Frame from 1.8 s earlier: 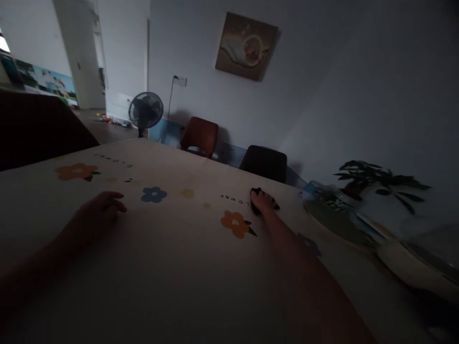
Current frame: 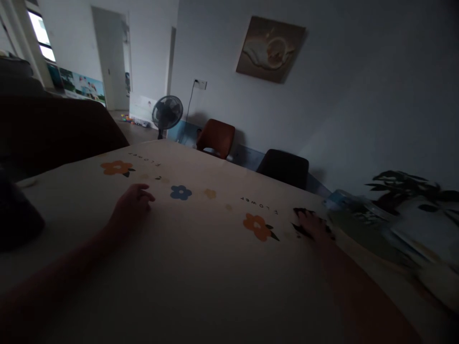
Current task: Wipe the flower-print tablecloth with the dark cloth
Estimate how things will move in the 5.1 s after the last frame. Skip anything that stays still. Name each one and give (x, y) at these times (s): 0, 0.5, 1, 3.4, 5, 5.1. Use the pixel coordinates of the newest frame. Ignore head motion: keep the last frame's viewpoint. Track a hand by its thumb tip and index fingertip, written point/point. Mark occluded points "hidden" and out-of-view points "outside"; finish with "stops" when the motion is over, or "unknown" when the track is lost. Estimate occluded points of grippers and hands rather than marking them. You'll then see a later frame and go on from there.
dark cloth: hidden hidden (211, 202) outside (229, 225) (258, 254)
left hand: (147, 198)/(149, 189) (140, 192)/(134, 176) (132, 185)/(121, 172) unknown

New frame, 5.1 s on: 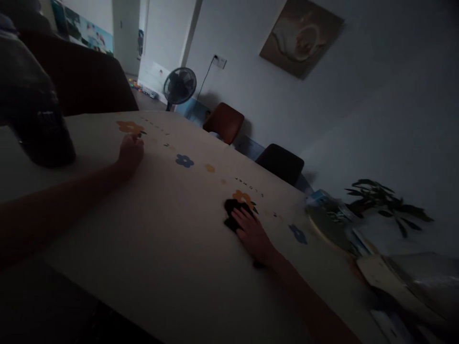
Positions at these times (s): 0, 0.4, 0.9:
dark cloth: (240, 218) (293, 291) (228, 257)
right hand: (238, 228)/(230, 213) (292, 313)/(283, 285) (223, 289)/(212, 260)

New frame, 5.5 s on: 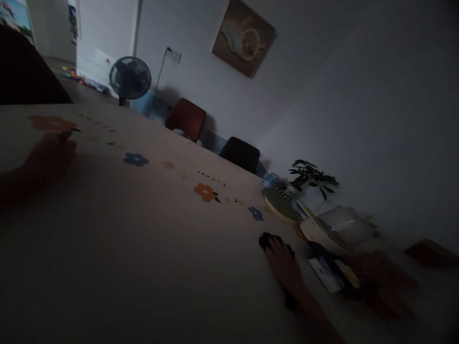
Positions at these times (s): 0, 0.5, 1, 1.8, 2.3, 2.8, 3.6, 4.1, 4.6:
dark cloth: (276, 249) (247, 204) (258, 209) (259, 202) (279, 233) (292, 305) (150, 206) (171, 194) (188, 185)
right hand: (266, 250)/(266, 239) (245, 193)/(243, 192) (296, 238)/(288, 253) (355, 260)/(334, 271) (336, 251)/(325, 263) unknown

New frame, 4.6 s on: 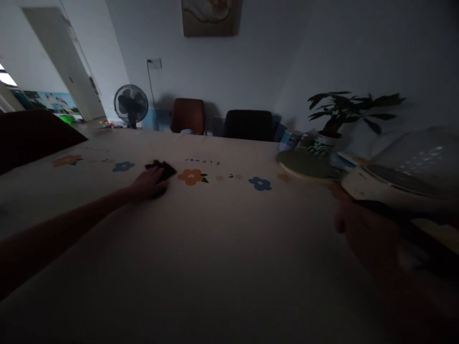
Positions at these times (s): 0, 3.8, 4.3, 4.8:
dark cloth: (159, 173) hidden (81, 170) (187, 183)

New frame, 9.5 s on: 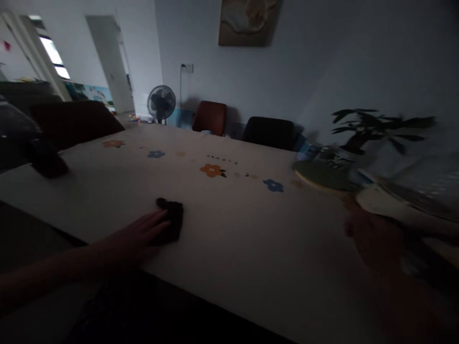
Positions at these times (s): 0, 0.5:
dark cloth: (166, 221) (322, 274)
left hand: (153, 244)/(168, 225) (325, 297)/(334, 276)
right hand: (351, 206)/(351, 230) (372, 214)/(366, 229)

